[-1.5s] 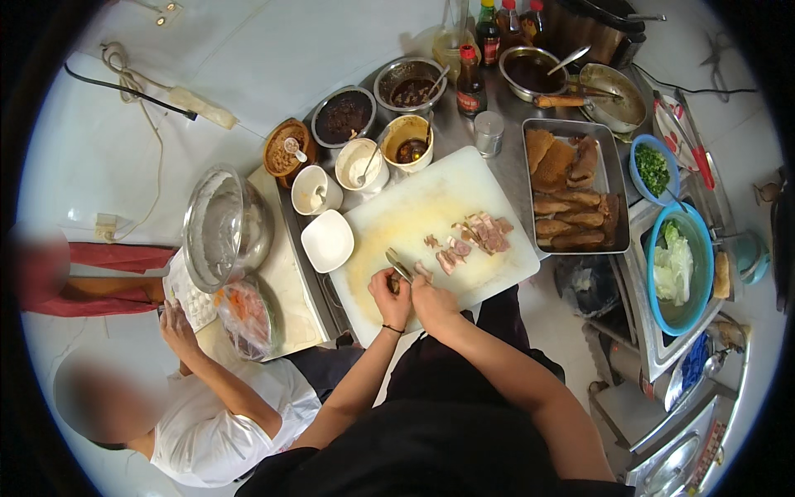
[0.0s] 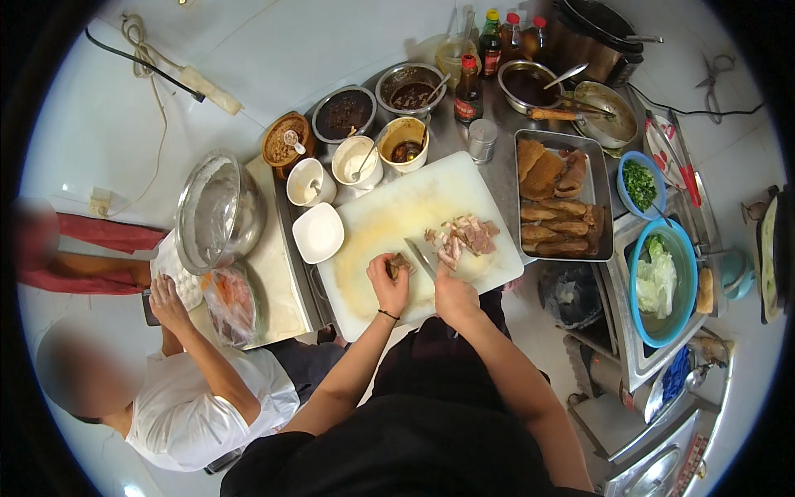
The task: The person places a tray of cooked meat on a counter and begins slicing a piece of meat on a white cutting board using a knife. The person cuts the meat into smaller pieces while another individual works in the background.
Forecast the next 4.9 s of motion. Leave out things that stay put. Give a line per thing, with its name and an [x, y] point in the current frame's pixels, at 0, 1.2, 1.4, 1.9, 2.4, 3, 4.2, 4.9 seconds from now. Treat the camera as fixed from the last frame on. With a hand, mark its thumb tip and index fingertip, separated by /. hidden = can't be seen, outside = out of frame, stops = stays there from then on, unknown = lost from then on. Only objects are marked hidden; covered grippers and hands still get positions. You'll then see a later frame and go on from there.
steel kitchen knife: [421, 258] [397, 250] [402, 258] [396, 247] [406, 260] [411, 265] [388, 242] [406, 261]
right hand: [441, 286]/[447, 277] [414, 281]/[418, 276] [416, 284]/[422, 279] [416, 276]/[419, 268] [434, 293]/[434, 284] [437, 296]/[437, 289] [408, 273]/[411, 266] [433, 293]/[434, 286]

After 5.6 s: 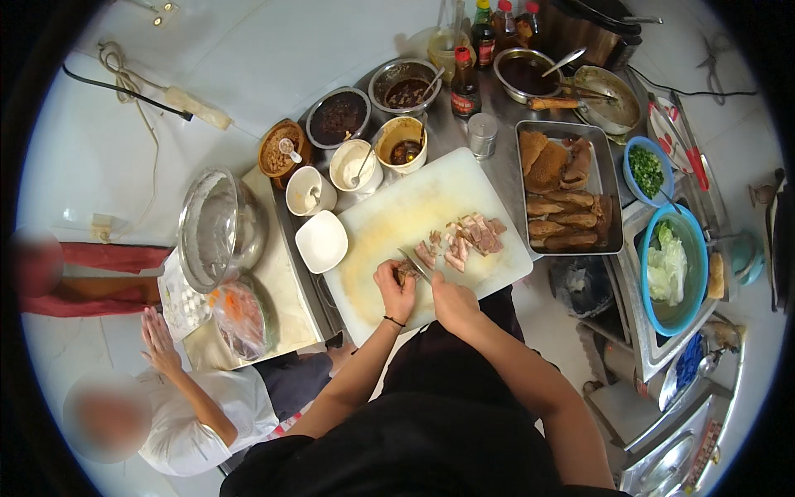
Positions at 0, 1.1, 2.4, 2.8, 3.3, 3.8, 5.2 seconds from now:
steel kitchen knife: [416, 263] [409, 262] [413, 266] [414, 268] [395, 256] [428, 275] [396, 256]
right hand: [441, 294]/[442, 285] [432, 287]/[433, 277] [441, 293]/[440, 283] [447, 295]/[444, 283] [420, 283]/[422, 277] [450, 303]/[451, 291] [420, 283]/[422, 276]

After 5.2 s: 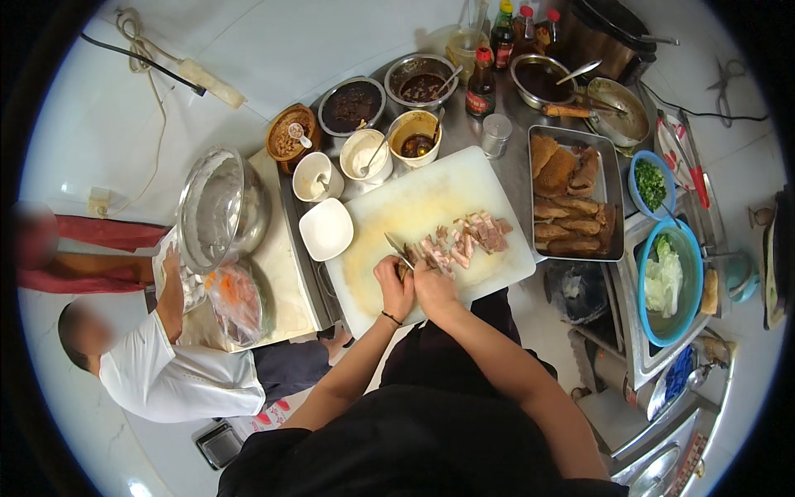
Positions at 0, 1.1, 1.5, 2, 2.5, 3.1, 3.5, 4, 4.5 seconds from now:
steel kitchen knife: [399, 250] [415, 263] [402, 251] [422, 264] [408, 262] [396, 255] [396, 251] [405, 267] [399, 257]
right hand: [421, 278]/[423, 271] [446, 295]/[442, 285] [423, 280]/[424, 271] [447, 294]/[449, 280] [439, 291]/[438, 279] [417, 279]/[420, 271] [416, 274]/[419, 267] [430, 296]/[432, 287] [418, 276]/[420, 264]

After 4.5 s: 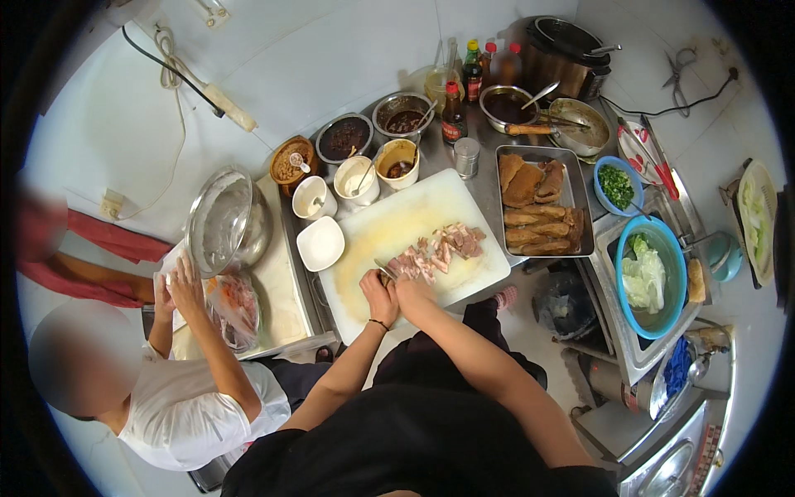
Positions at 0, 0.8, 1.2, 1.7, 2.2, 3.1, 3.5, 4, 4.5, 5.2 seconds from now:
steel kitchen knife: [386, 270] [403, 281] [397, 279] [416, 274] [406, 276] [392, 276] [392, 279] [379, 268] [391, 273] [376, 266]
left hand: [391, 281]/[379, 269] [395, 291]/[381, 278] [391, 289]/[378, 276] [383, 285]/[372, 270] [385, 298]/[364, 275] [390, 282]/[378, 273] [391, 282]/[380, 272] [388, 283]/[378, 274] [388, 282]/[378, 273] [383, 277]/[373, 269]
right hand: [404, 286]/[406, 277] [432, 300]/[429, 291] [421, 298]/[419, 290] [444, 298]/[442, 282] [430, 299]/[435, 291] [419, 300]/[422, 293] [417, 300]/[419, 294] [386, 284]/[401, 290] [414, 295]/[418, 287] [392, 283]/[398, 278]

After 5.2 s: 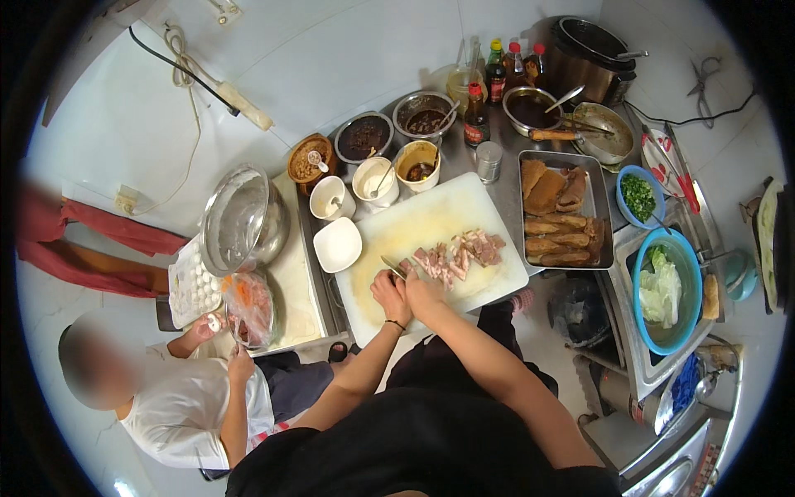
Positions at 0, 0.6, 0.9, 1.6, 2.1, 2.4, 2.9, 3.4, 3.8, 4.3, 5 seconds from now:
steel kitchen knife: [394, 267] [406, 275] [406, 280] [406, 275] [401, 274] [391, 268] [414, 279] [404, 274] [411, 284] [396, 274] [400, 278]
right hand: [410, 285]/[415, 279] [436, 306]/[435, 293] [434, 307]/[434, 296] [426, 298]/[430, 291] [423, 300]/[426, 294] [408, 290]/[415, 289] [440, 305]/[441, 297] [433, 296]/[431, 287] [435, 308]/[436, 301] [402, 291]/[420, 292] [418, 296]/[422, 291]

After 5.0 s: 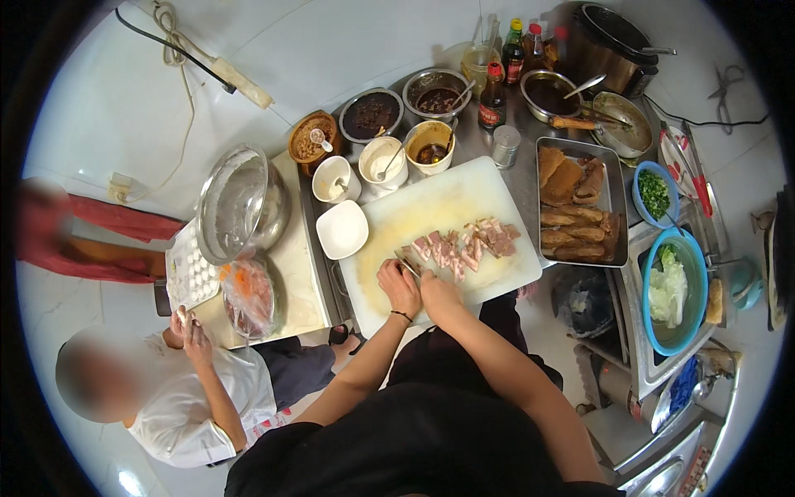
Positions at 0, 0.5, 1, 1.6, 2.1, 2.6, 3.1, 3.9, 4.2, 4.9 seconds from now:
steel kitchen knife: [409, 266] [402, 254] [425, 262] [424, 272] [419, 281] [406, 269] [419, 271] [423, 266] [430, 268] [430, 271]
piece of cooked meat: [402, 267] [403, 268] [392, 273] [404, 277] [406, 277] [403, 283] [408, 279] [411, 283] [412, 275] [410, 281]
left hand: [408, 270]/[398, 259] [409, 273]/[399, 261] [400, 270]/[386, 267] [402, 278]/[399, 269] [403, 274]/[401, 271] [404, 276]/[401, 274] [403, 275]/[400, 273] [415, 290]/[405, 280] stops
right hand: [427, 286]/[432, 280] [419, 278]/[424, 272] [455, 293]/[454, 279] [444, 299]/[452, 294] [444, 312]/[446, 303] [421, 297]/[426, 292] [443, 299]/[445, 292] [443, 298]/[451, 292] [449, 296]/[458, 290] [451, 299]/[459, 294]

